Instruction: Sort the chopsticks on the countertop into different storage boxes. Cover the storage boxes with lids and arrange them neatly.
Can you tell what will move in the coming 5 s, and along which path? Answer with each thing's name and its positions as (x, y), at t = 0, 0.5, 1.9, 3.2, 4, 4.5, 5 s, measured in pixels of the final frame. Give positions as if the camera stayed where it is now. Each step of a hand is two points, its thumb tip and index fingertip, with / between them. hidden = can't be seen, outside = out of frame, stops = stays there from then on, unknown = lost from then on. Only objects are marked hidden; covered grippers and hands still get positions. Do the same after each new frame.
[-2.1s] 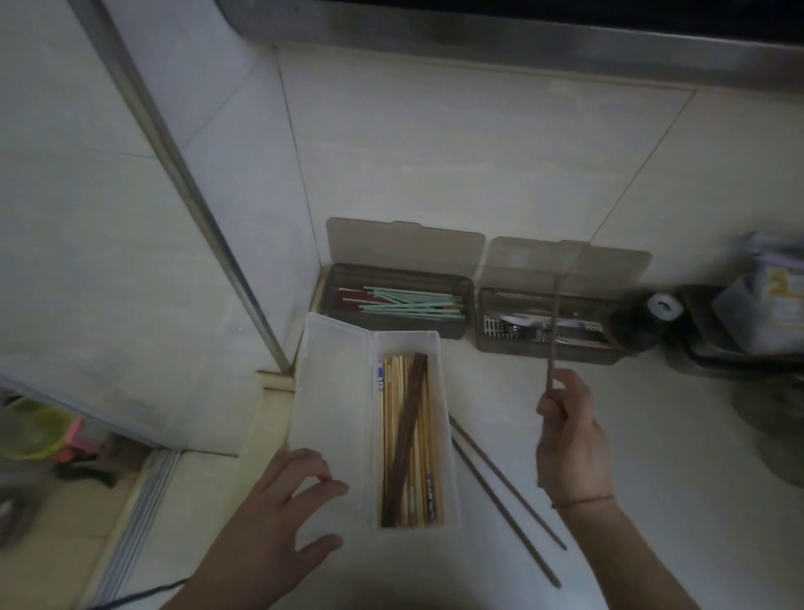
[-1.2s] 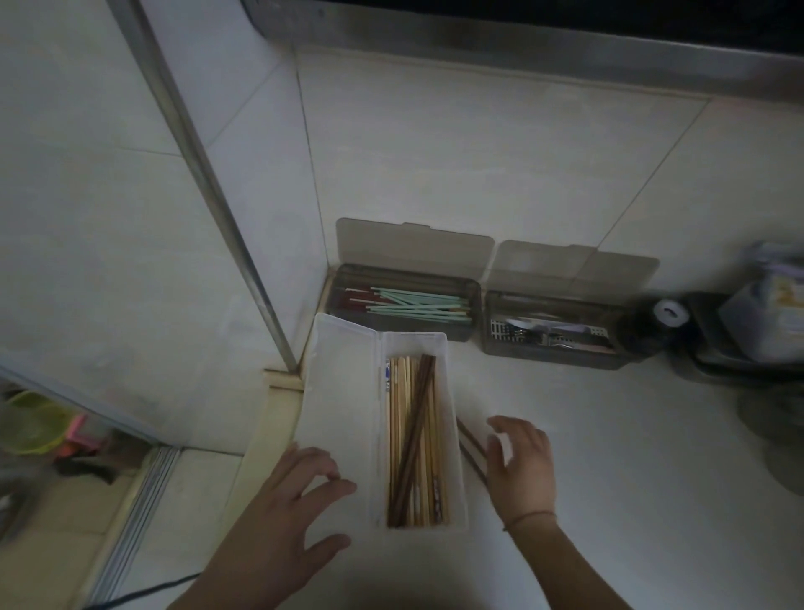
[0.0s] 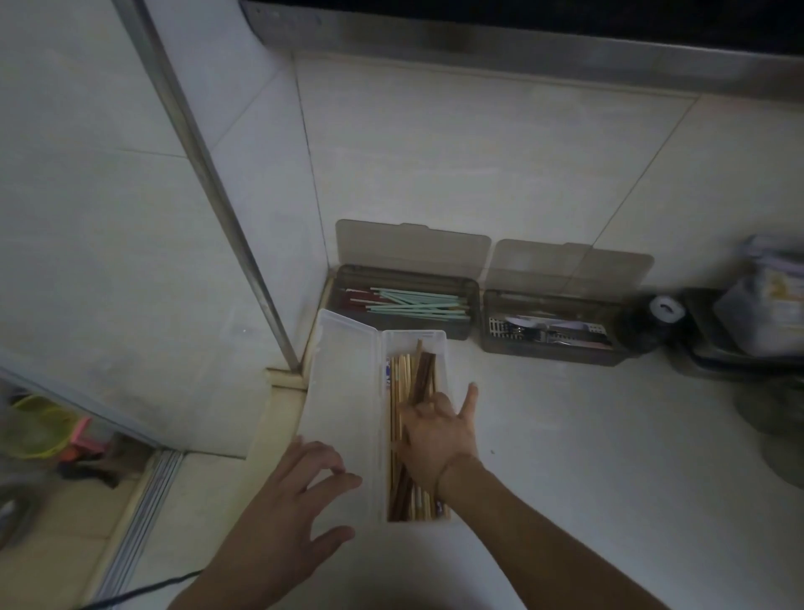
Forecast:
dark brown wooden chopstick: (492, 479) (492, 479) (407, 409) hidden hidden hidden hidden
clear lidded box of wooden chopsticks: (418, 428) (418, 428) (418, 428) (368, 420) (403, 436) (410, 434) (410, 434)
left hand: (354, 539)/(359, 485) (354, 536)/(359, 485) (364, 531)/(369, 476) (345, 539)/(367, 477) (382, 454)/(381, 420) (384, 418)/(374, 397) (384, 419)/(375, 395)
right hand: (398, 435)/(404, 410) (491, 445)/(487, 434) (405, 440)/(399, 437) (432, 386)/(434, 355) (493, 392)/(497, 364) (445, 267)/(452, 235) (437, 273)/(455, 230)

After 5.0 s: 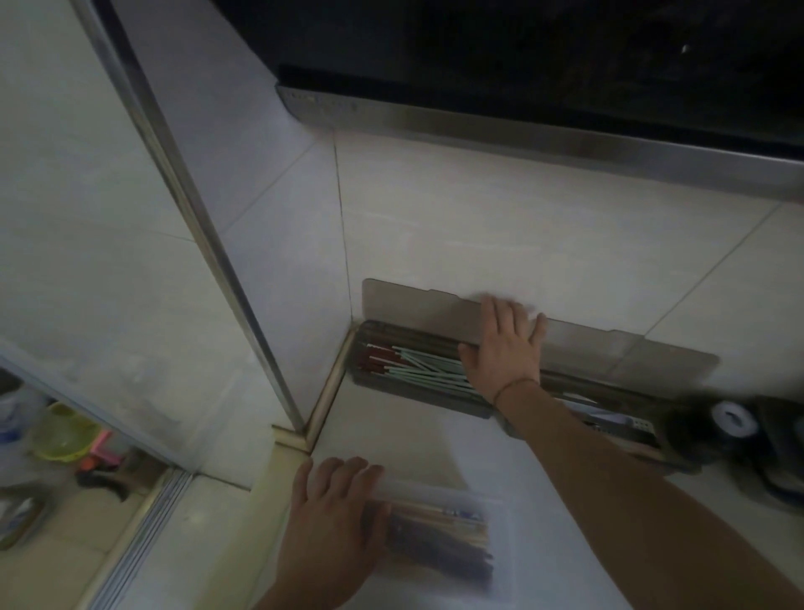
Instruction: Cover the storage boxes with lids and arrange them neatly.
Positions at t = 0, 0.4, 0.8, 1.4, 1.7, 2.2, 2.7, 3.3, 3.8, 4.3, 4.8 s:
clear lidded box of wooden chopsticks: (410, 538) (410, 538) (410, 538) (410, 538) (410, 538) (407, 536) (407, 516) (418, 371) (419, 355) (412, 375) (435, 381)
gray lidded box of green chopsticks: (425, 370) (429, 367) (431, 369) (431, 369) (431, 369) (420, 368) (428, 364) (548, 326) (520, 330) (421, 337) (417, 335)
gray lidded box of metal cutlery: (603, 419) (603, 419) (599, 419) (613, 420) (612, 422) (586, 407) stops
left hand: (383, 514)/(378, 480) (384, 515)/(379, 481) (384, 514)/(379, 481) (383, 514)/(376, 484) (384, 515)/(377, 485) (401, 587)/(390, 510) (375, 563)/(394, 536) (401, 395)/(423, 370) (401, 389)/(414, 359) (361, 379)/(346, 347) (366, 382)/(353, 356)
right hand: (463, 346)/(487, 301) (442, 416)/(449, 386) (594, 341)/(608, 321) (557, 423)/(562, 396) (523, 414)/(538, 391) (429, 417)/(428, 352) (438, 408)/(433, 338) (562, 400)/(575, 302) (545, 397)/(539, 310) (441, 379)/(427, 316) (463, 382)/(484, 328)

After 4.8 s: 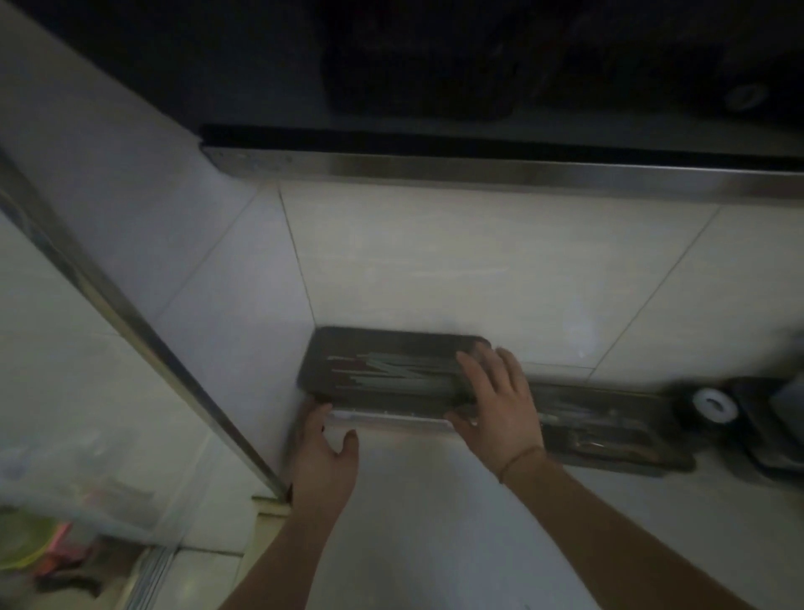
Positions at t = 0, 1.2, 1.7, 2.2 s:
gray lidded box of metal cutlery: (598, 428) (621, 437) (647, 483) (573, 379)
left hand: (348, 431)/(330, 404) (507, 446)/(493, 445) (519, 481)/(523, 480) (415, 383)/(408, 376)
right hand: (449, 415)/(462, 355) (673, 465)/(703, 468) (693, 523)/(703, 511) (655, 397)/(663, 389)

